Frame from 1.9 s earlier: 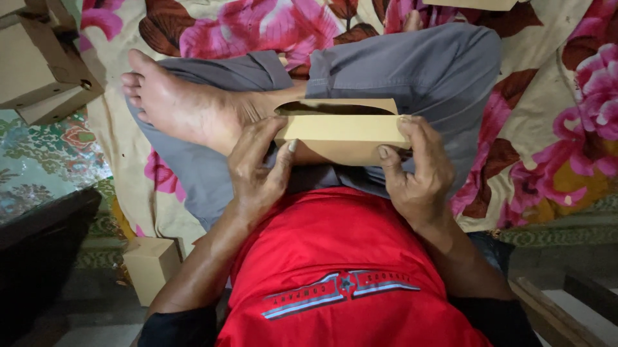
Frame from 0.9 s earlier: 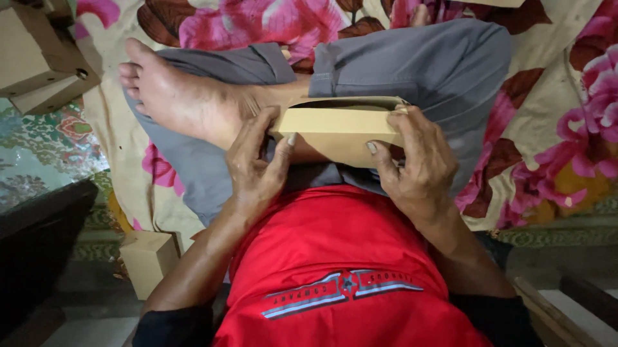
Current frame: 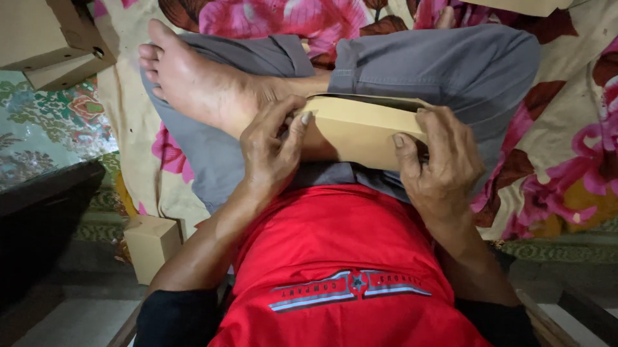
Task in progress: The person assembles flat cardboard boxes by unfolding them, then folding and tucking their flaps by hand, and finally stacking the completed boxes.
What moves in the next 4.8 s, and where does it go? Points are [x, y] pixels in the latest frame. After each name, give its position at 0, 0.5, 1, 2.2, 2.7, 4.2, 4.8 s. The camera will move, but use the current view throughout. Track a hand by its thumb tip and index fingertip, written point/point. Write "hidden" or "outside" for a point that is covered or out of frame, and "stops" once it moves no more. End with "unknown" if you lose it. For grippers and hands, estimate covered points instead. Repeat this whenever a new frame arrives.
right hand: [396, 137]/[418, 112] [403, 134]/[434, 114] [407, 137]/[440, 120] [411, 149]/[445, 110] [399, 159]/[428, 107] [413, 159]/[438, 133] [417, 149]/[452, 112]

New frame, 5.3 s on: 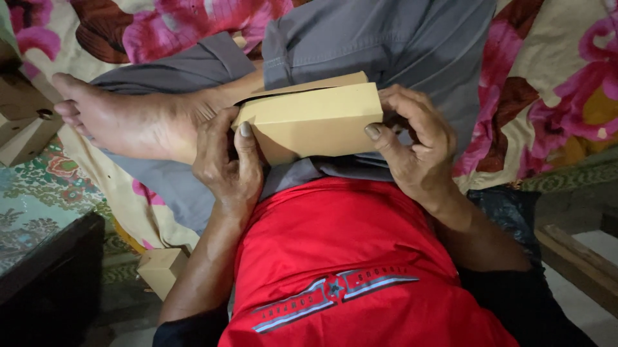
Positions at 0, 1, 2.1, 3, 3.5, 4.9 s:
tan folded cardboard box: [309, 120] [308, 120] [316, 123] [324, 141] [326, 135] [323, 126]
left hand: [240, 124]/[235, 109] [233, 134]/[234, 118] [255, 168]/[240, 150] [258, 188]/[253, 180] [254, 181]/[253, 175] [269, 139]/[250, 112]
right hand: [369, 125]/[386, 95] [362, 138]/[378, 106] [381, 154]/[411, 123] [386, 210]/[397, 221] [392, 192]/[396, 191] [368, 130]/[382, 105]

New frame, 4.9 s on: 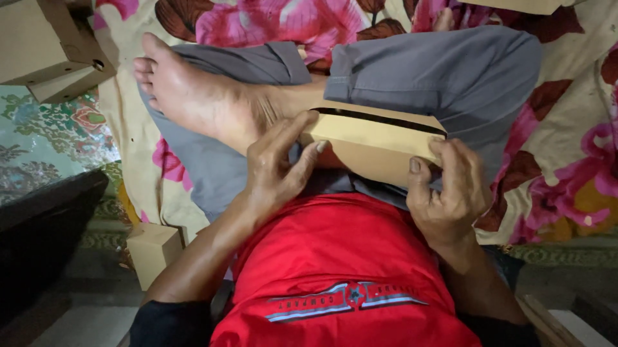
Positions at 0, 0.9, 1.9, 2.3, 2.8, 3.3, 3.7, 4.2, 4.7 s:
tan folded cardboard box: [377, 144] [367, 141] [364, 88] [355, 86] [361, 101] [366, 86] [366, 16] outside [22, 6]
left hand: [322, 143]/[316, 114] [319, 114]/[300, 91] [312, 57]/[306, 19] [302, 35]/[311, 19] [306, 41]/[324, 50] [291, 32]/[301, 58] [246, 11]/[267, 5] [352, 96]/[347, 95] [307, 79]/[306, 74]
right hand: [416, 157]/[433, 139] [419, 135]/[448, 113] [437, 59]/[439, 40] [398, 47]/[398, 39] [315, 61]/[312, 54] [414, 74]/[419, 45] [415, 13]/outside outside [42, 4]/outside

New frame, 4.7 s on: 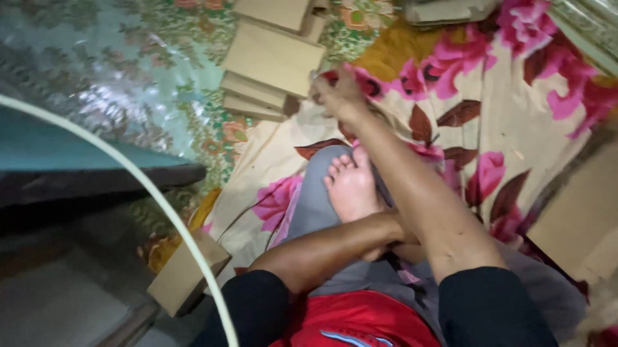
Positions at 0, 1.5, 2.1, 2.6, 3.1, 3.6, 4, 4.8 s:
flat die-cut cardboard box blank: [581, 217] [581, 217] [600, 230] outside [492, 221] [488, 226] [485, 243] [496, 252]
left hand: [408, 212]/[409, 207] [437, 219]/[437, 216] [443, 223]/[440, 219] [446, 205]/[444, 200] [444, 166]/[429, 158] [450, 175]/[442, 173] [451, 176]/[443, 174] [460, 188]/[454, 186]
right hand: [309, 76]/[322, 70] [529, 206]/[538, 212] [590, 224]/[586, 226] [601, 238]/[590, 238] [445, 276]/[443, 269] [512, 266]/[533, 257] [517, 248]/[515, 241] [528, 240]/[525, 239]

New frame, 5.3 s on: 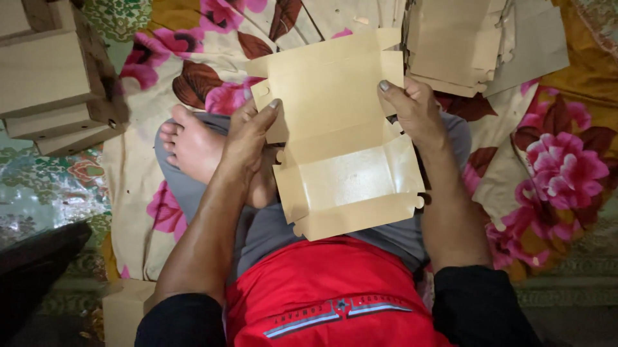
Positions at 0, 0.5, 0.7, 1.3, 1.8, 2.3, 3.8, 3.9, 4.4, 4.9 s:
flat die-cut cardboard box blank: [338, 137] [316, 104] [307, 96] [309, 84] [298, 63] [319, 64] [325, 84] [315, 74] [294, 68] [298, 69]
left hand: [282, 98]/[283, 96] [244, 88]/[250, 80] [231, 86]/[235, 78] [237, 84]/[237, 76] [256, 86]/[263, 80] [271, 93]/[276, 96] [286, 97]/[292, 98] [279, 94]/[284, 94] [277, 98]/[281, 97] [287, 101]/[288, 105]
right hand: [386, 84]/[386, 90] [395, 81]/[380, 76] [409, 75]/[388, 71] [384, 96]/[378, 82] [396, 84]/[394, 63] [404, 73]/[402, 62] [332, 119]/[321, 109] [327, 122]/[323, 105] [334, 109]/[333, 116] [320, 112]/[323, 116]

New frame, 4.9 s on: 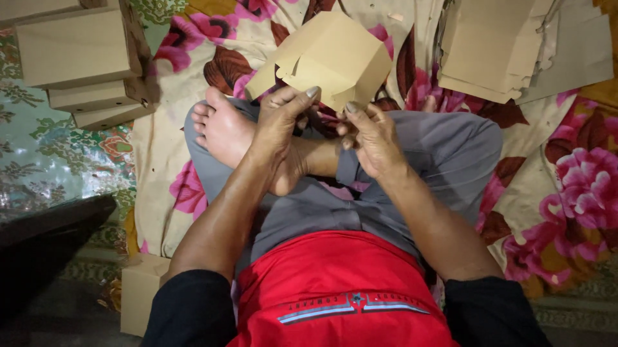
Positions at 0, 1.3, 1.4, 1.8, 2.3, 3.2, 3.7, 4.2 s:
flat die-cut cardboard box blank: [328, 60] [317, 73] stops
left hand: [315, 91]/[315, 96] [322, 100]/[322, 110] [323, 100]/[323, 110] [328, 106]/[330, 108] [330, 107]/[330, 117] [337, 116]/[332, 129] [337, 111]/[330, 117] [340, 114]/[336, 120]
right hand: [347, 105]/[348, 110] [338, 131]/[344, 116] [337, 129]/[342, 116] [346, 126]/[349, 126] [347, 126]/[348, 125] [357, 109]/[359, 110] stops

